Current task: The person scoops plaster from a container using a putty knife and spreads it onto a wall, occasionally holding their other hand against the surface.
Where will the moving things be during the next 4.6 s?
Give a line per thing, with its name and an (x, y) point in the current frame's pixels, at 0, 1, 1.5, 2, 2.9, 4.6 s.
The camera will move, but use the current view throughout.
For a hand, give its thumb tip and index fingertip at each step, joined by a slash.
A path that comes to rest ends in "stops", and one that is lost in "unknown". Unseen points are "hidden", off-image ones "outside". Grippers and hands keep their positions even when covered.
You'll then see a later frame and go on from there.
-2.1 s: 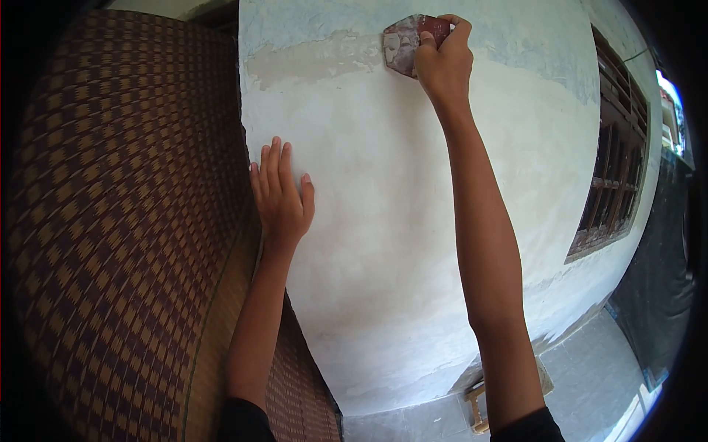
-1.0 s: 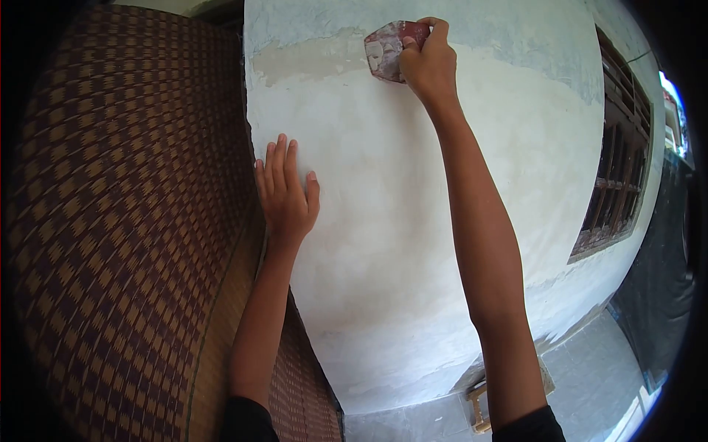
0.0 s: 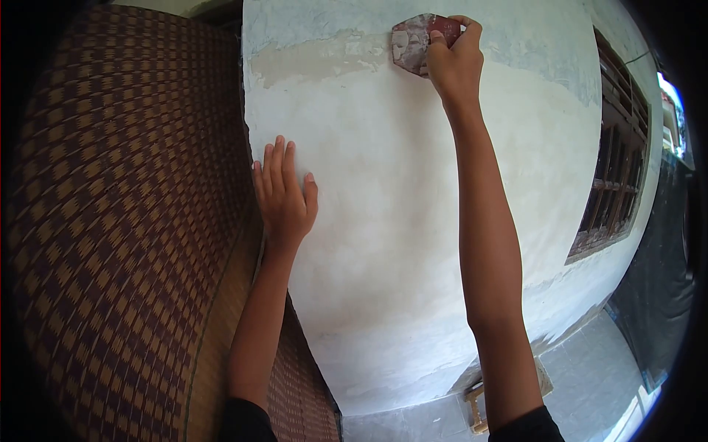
red plaster-stained putty knife: (423, 44) (391, 45) (399, 42) (377, 42) (380, 35) (385, 27)
right hand: (426, 36)/(440, 23) (404, 40)/(421, 25) (405, 29)/(422, 18) (396, 31)/(413, 17) (396, 14)/(400, 2) (400, 17)/(406, 4)

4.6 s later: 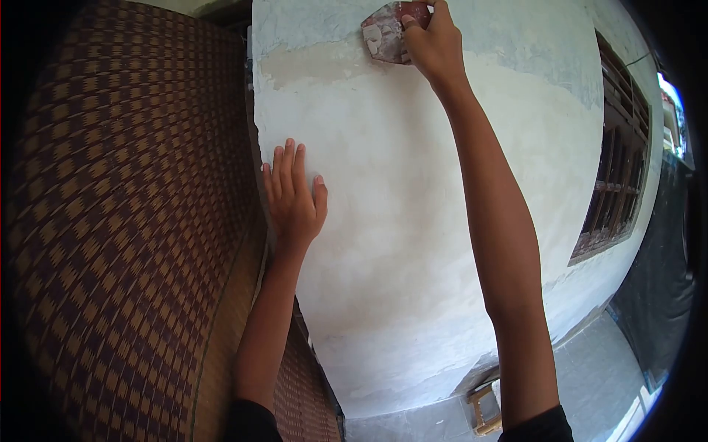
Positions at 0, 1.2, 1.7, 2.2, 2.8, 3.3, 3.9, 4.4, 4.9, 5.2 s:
red plaster-stained putty knife: (394, 31) (377, 41) (407, 43) (404, 55) (408, 60) (417, 63) (525, 193) (570, 347) (566, 379) (548, 388)
left hand: (314, 179)/(301, 146) (314, 179)/(301, 147) (315, 179)/(302, 147) (314, 179)/(301, 147) (314, 179)/(301, 146) (315, 178)/(302, 147) (398, 224)/(398, 199) (515, 334)/(517, 328) (525, 369)/(524, 367) (512, 386)/(512, 384)
right hand: (408, 21)/(414, 8) (398, 28)/(410, 17) (412, 32)/(424, 22) (418, 43)/(432, 31) (428, 49)/(441, 35) (433, 56)/(445, 44) (540, 187)/(536, 182) (578, 343)/(576, 341) (572, 376)/(570, 376) (552, 385)/(553, 386)

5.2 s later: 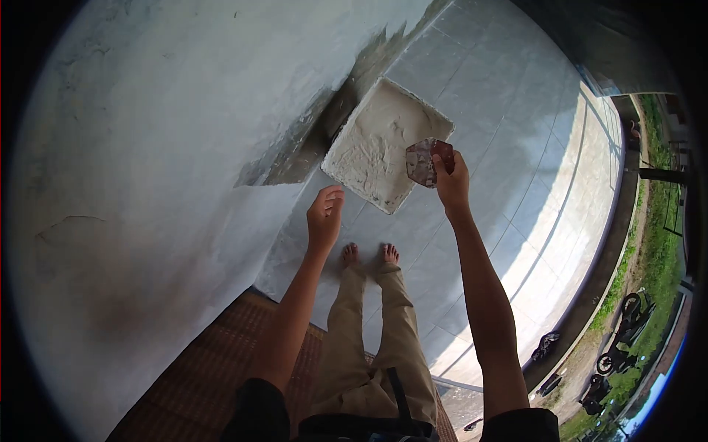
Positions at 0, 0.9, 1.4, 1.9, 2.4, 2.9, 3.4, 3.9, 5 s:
red plaster-stained putty knife: (428, 161) (394, 148) (389, 151) (386, 157) (384, 173) (379, 186) (374, 184) (371, 180) (383, 115)
left hand: (339, 197)/(339, 188) (352, 195)/(345, 188) (352, 195)/(345, 187) (351, 195)/(345, 187) (351, 196)/(345, 187) (351, 196)/(346, 188) (351, 197)/(346, 188) (351, 198)/(346, 188) (207, 177)/(214, 153)
right hand: (435, 155)/(440, 152) (396, 144)/(401, 139) (391, 148)/(394, 142) (388, 153)/(389, 146) (385, 172)/(388, 166) (381, 184)/(385, 177) (377, 181)/(382, 177) (373, 178)/(378, 173) (404, 113)/(387, 93)

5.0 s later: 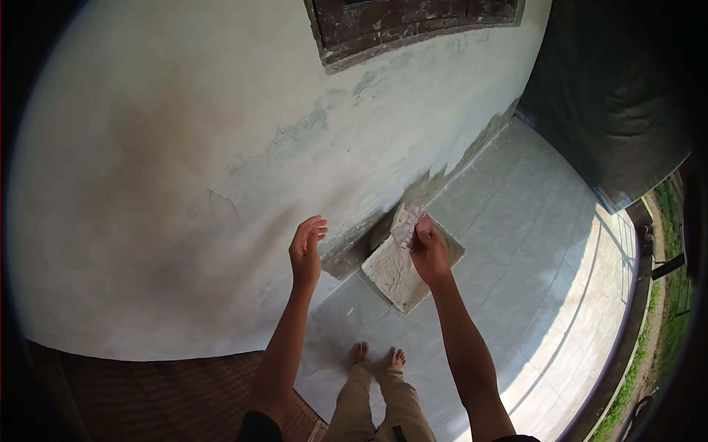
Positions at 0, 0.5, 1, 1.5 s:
red plaster-stained putty knife: (409, 227) (214, 109) hidden hidden
left hand: (314, 227)/(320, 218) (55, 256)/(63, 228) unknown
right hand: (420, 227)/(414, 215) (231, 80)/(227, 56) unknown

